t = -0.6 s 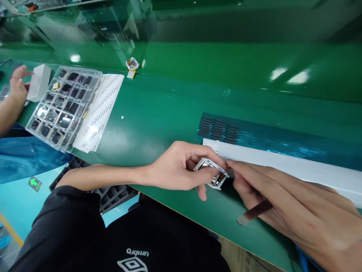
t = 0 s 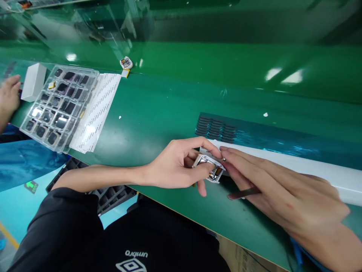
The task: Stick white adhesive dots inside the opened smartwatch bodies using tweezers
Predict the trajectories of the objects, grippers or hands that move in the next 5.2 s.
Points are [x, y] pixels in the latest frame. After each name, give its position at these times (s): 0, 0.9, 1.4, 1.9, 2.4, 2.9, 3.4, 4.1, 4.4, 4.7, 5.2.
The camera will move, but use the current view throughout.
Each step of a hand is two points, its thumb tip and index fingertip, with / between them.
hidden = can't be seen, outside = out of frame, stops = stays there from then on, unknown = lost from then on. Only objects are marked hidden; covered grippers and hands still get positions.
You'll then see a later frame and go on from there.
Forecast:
metal tweezers: [246, 193] [224, 203] [266, 188] [299, 167] [286, 159] [289, 155] [291, 162] [275, 164] [274, 163] [278, 164] [284, 167]
open white smartwatch body with battery: [210, 168] [206, 169] [214, 177] [213, 164] [211, 163] [212, 164] [215, 158] [219, 165] [218, 165] [218, 165] [216, 168]
left hand: [219, 173]/[219, 161] [215, 172]/[211, 167] [229, 187]/[225, 176] [210, 165]/[216, 161] [207, 164]/[211, 160] [206, 162]/[212, 162] [219, 165]/[230, 156] [222, 179]/[237, 156] [221, 180]/[236, 156] [219, 179]/[236, 156] [215, 171]/[231, 158]
right hand: [235, 169]/[232, 145] [216, 185]/[224, 157] [226, 171]/[222, 171] outside/[254, 157] [267, 131]/[233, 160] [268, 134]/[237, 160] [299, 149]/[257, 156] [264, 149]/[230, 157] [261, 148]/[230, 159] [260, 148]/[231, 158] [249, 152]/[231, 162]

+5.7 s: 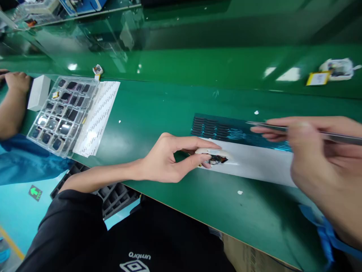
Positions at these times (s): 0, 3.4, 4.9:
open white smartwatch body with battery: [213, 157] [186, 130] hidden
left hand: [212, 159]/[222, 154] [225, 136]/[189, 139] [182, 74]/[182, 66]

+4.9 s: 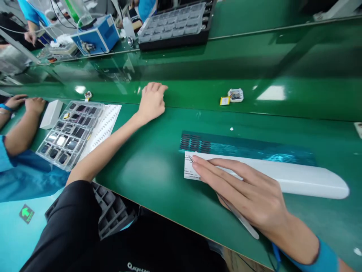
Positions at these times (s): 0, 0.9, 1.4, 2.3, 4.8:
metal tweezers: [236, 213] [254, 217] [208, 181] [221, 189] [260, 167]
open white smartwatch body with battery: [236, 95] [208, 100] [195, 163] [196, 164] [198, 167]
left hand: [172, 99]/[172, 94] [209, 101]/[207, 100] [195, 166]/[214, 155] [200, 160]/[200, 160] [200, 164]/[203, 165]
right hand: [210, 169]/[193, 164] [222, 175]/[209, 157] [216, 168]/[202, 152] [210, 164]/[201, 158] [236, 150]/[241, 123]

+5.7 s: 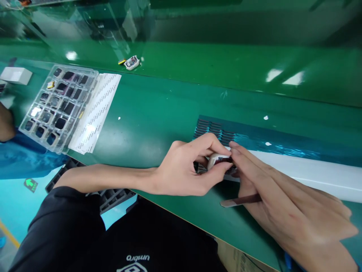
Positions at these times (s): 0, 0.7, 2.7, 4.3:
metal tweezers: [242, 201] [276, 172] [284, 170] hidden
open white smartwatch body with battery: [219, 162] [225, 169] [206, 173] [224, 168]
left hand: [229, 165]/[225, 159] [236, 171]/[226, 168] [204, 175]/[207, 181] [217, 184]/[242, 165]
right hand: [229, 168]/[240, 148] [245, 159]/[245, 189] [290, 145]/[253, 173] unknown

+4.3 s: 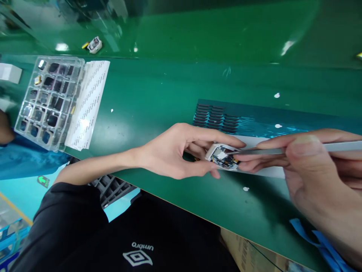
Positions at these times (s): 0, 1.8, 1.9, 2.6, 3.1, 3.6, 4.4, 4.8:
metal tweezers: hidden [302, 153] [320, 136] [309, 125] [286, 139] [320, 165] [258, 193] [265, 194]
open white smartwatch body with battery: hidden [223, 156] hidden [237, 144] [235, 142] [192, 70] hidden hidden
left hand: [216, 174]/[245, 152] [215, 157]/[230, 151] [217, 151]/[233, 142] [220, 134]/[226, 131] [221, 126]/[223, 129] [184, 78]/[197, 84] [219, 116]/[190, 122] [233, 119]/[190, 124]

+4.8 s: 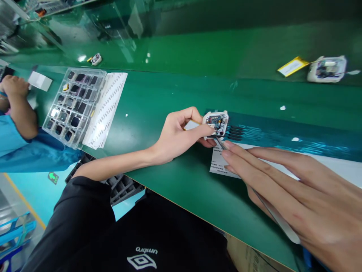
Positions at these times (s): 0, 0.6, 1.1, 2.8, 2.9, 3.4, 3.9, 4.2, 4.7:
metal tweezers: [266, 194] [277, 195] hidden [295, 193] [289, 195] [271, 200] [278, 211] [263, 206] [291, 193]
open white smartwatch body with battery: hidden [215, 118] [217, 116] [172, 54] stops
open white smartwatch body with battery: [328, 70] [328, 70] [328, 70] [251, 156] [246, 154] [235, 155] [237, 159] [233, 161] [222, 160]
left hand: [239, 127]/[199, 130] [231, 124]/[208, 124] [225, 123]/[207, 120] [254, 151]/[245, 142] [252, 150]/[253, 142] [238, 157]/[259, 147] [241, 161]/[261, 150] [231, 161]/[254, 152] [236, 158]/[243, 160]

